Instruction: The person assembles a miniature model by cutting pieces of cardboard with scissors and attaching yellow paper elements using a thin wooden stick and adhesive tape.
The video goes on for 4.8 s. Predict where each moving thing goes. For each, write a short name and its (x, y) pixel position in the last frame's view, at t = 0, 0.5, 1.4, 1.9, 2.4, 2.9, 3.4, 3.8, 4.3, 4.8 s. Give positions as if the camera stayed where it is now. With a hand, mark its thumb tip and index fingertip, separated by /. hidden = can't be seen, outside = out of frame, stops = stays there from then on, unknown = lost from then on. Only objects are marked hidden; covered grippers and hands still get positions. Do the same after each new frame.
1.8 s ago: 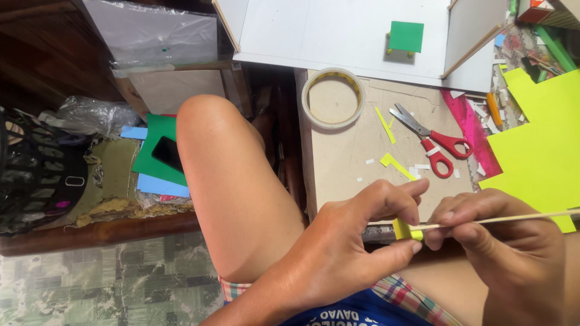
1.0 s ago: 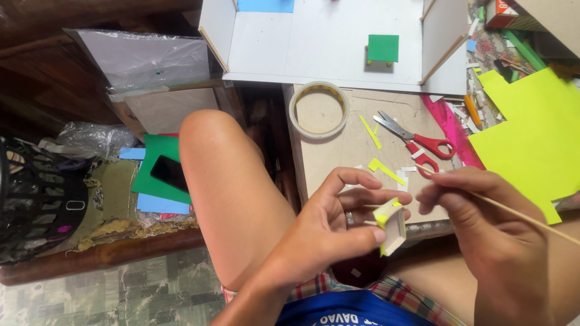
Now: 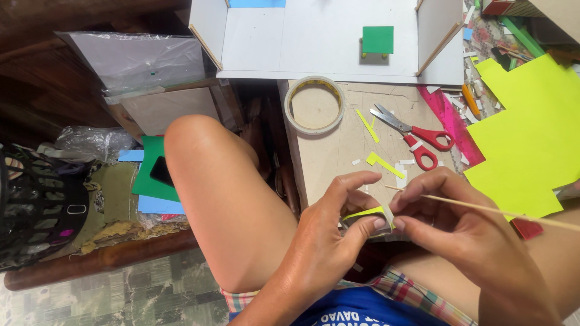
small cardboard box covered in yellow paper: (372, 220) (370, 225) (366, 220) (369, 222) (363, 212) (370, 221) (377, 231) (378, 231) (377, 231) (375, 218)
thin wooden stick: (489, 209) (488, 230) (475, 245) (485, 251) (466, 252) (479, 248) (488, 249) (488, 259) (489, 247) (507, 242)
left hand: (379, 221)/(371, 176) (382, 226)/(377, 185) (379, 219)/(371, 199) (378, 219)/(373, 203) (376, 213)/(368, 201) (382, 228)/(377, 216) (386, 236)/(384, 225) (387, 235)/(385, 225) (383, 235)/(382, 226) (381, 225)/(376, 211)
right hand: (407, 224)/(409, 200) (401, 233)/(406, 205) (405, 231)/(407, 203) (408, 227)/(414, 203) (404, 221)/(418, 209) (404, 232)/(413, 214) (412, 233)/(420, 215) (415, 239)/(419, 221) (417, 234)/(425, 217) (420, 205)/(431, 195)

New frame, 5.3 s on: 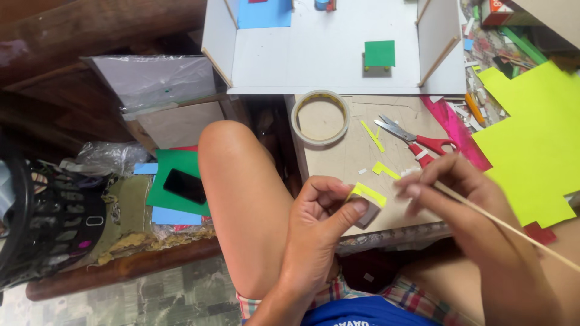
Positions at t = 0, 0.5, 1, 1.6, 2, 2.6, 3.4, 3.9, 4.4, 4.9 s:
small cardboard box covered in yellow paper: (366, 204) (374, 206) (381, 205) (379, 208) (380, 211) (387, 212) (389, 206) (386, 205) (379, 198) (392, 173)
thin wooden stick: (503, 224) (491, 226) (478, 232) (471, 232) (471, 234) (463, 240) (487, 240) (500, 240) (480, 246) (453, 247)
left hand: (360, 205)/(344, 191) (375, 213)/(361, 194) (381, 212)/(384, 192) (383, 212)/(384, 200) (383, 217)/(386, 204) (383, 216)/(381, 210) (377, 214)/(379, 208) (373, 207)/(372, 202) (375, 210)/(369, 199) (377, 199)/(367, 185)
right hand: (416, 190)/(425, 183) (411, 214)/(428, 195) (412, 218)/(435, 195) (409, 218)/(439, 208) (410, 219)/(442, 210) (407, 214)/(442, 212) (417, 212)/(435, 197) (425, 212)/(436, 195) (411, 218)/(430, 201) (401, 213)/(431, 205)

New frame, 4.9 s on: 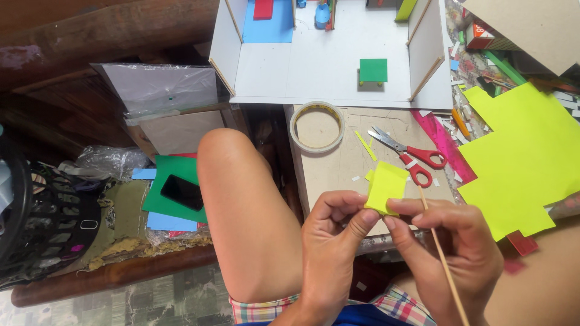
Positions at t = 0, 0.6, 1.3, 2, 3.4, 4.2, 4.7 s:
small cardboard box covered in yellow paper: (386, 188) (381, 186) (396, 216) (393, 234) (386, 209) (365, 220) (365, 227)
thin wooden stick: (444, 260) (434, 267) (468, 246) (443, 258) (463, 263) (479, 258) (455, 260)
left hand: (371, 213)/(362, 199) (358, 207)/(355, 198) (354, 206)/(366, 197) (356, 211)/(370, 212) (372, 224)/(380, 204) (368, 223)/(367, 208) (374, 233)/(373, 219)
right hand: (394, 227)/(422, 219) (386, 226)/(412, 219) (407, 241)/(422, 206) (392, 259)/(412, 226) (389, 218)/(412, 195) (418, 223)/(434, 212) (405, 234)/(415, 226)

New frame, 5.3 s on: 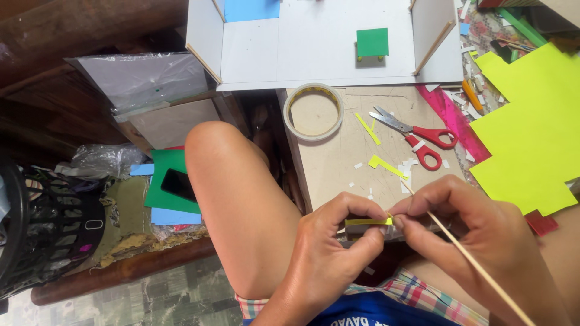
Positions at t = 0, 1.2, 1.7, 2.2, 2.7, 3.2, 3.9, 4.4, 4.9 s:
small cardboard box covered in yellow paper: (370, 224) (363, 199) (361, 210) (361, 216) (356, 215) (360, 204) (375, 218) (371, 217) (374, 211)
thin wooden stick: (467, 254) (479, 248) (454, 246) (439, 249) (423, 255) (486, 242) (477, 242) (466, 237) (462, 262)
left hand: (377, 232)/(375, 217) (353, 199)/(342, 189) (364, 208)/(352, 191) (370, 213)/(360, 196) (365, 216)/(357, 206) (364, 197)/(368, 180) (374, 211)/(386, 194) (369, 205)/(384, 191) (371, 203)/(386, 185)
right hand: (406, 228)/(414, 216) (402, 209)/(423, 188) (391, 219)/(419, 199) (387, 217)/(415, 199) (378, 222)/(407, 211) (417, 211)/(430, 187) (441, 215)/(435, 206) (423, 208)/(413, 196) (417, 234)/(407, 228)

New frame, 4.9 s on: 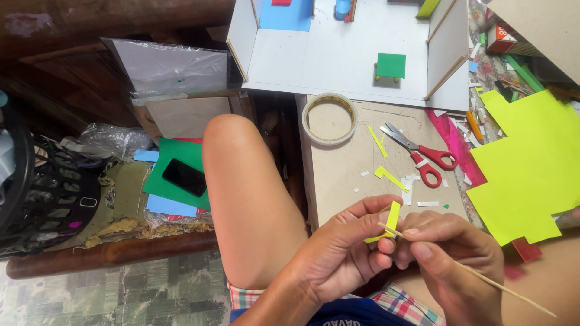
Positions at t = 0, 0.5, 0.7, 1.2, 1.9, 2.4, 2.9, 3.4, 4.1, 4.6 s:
small cardboard box covered in yellow paper: (384, 224) (375, 211) (371, 217) (373, 215) (391, 216) (369, 212) (362, 205) (355, 201) (369, 191) (355, 191)
thin wooden stick: (468, 269) (498, 263) (476, 239) (453, 234) (461, 236) (465, 224) (391, 176) (383, 171) stops
left hand: (383, 214)/(397, 202) (378, 209)/(383, 190) (385, 214)/(385, 196) (380, 213)/(379, 194) (390, 222)/(388, 197) (358, 211)/(364, 191) (353, 205)/(357, 188) (343, 194)/(353, 187) (340, 193)/(330, 170) (330, 196)/(331, 182)
right hand: (424, 248)/(414, 242) (449, 225)/(434, 213) (418, 211)/(420, 197) (407, 216)/(414, 197) (408, 216)/(411, 197) (410, 199)/(404, 187) (402, 191)/(413, 191) (436, 189)/(438, 174) (365, 211)/(379, 179) (368, 212)/(377, 190)

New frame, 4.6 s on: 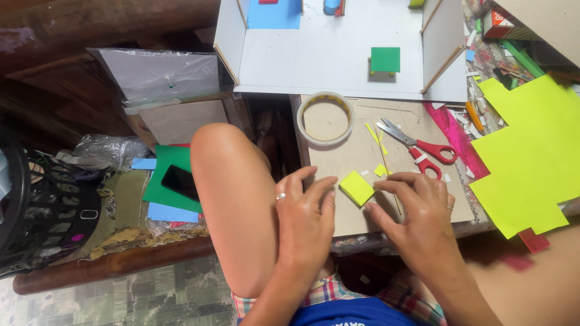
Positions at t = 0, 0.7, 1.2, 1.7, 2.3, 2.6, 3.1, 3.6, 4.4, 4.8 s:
small cardboard box covered in yellow paper: (356, 188) (349, 190) (363, 198) (358, 203) (358, 205) (368, 204) (371, 213) (378, 233) (363, 182) (370, 184)
left hand: (331, 195)/(332, 181) (347, 195)/(340, 181) (354, 200)/(350, 189) (355, 208)/(350, 201) (356, 209)/(351, 208) (356, 200)/(351, 193) (375, 217)/(373, 202) (386, 242)/(387, 228) (353, 209)/(351, 180) (362, 193)/(364, 172)
right hand: (371, 210)/(380, 186) (368, 206)/(368, 196) (374, 200)/(375, 184) (373, 207)/(373, 193) (373, 210)/(374, 197) (386, 203)/(384, 191) (395, 220)/(392, 200) (414, 250)/(409, 229) (390, 193)/(382, 176) (398, 183)/(387, 168)

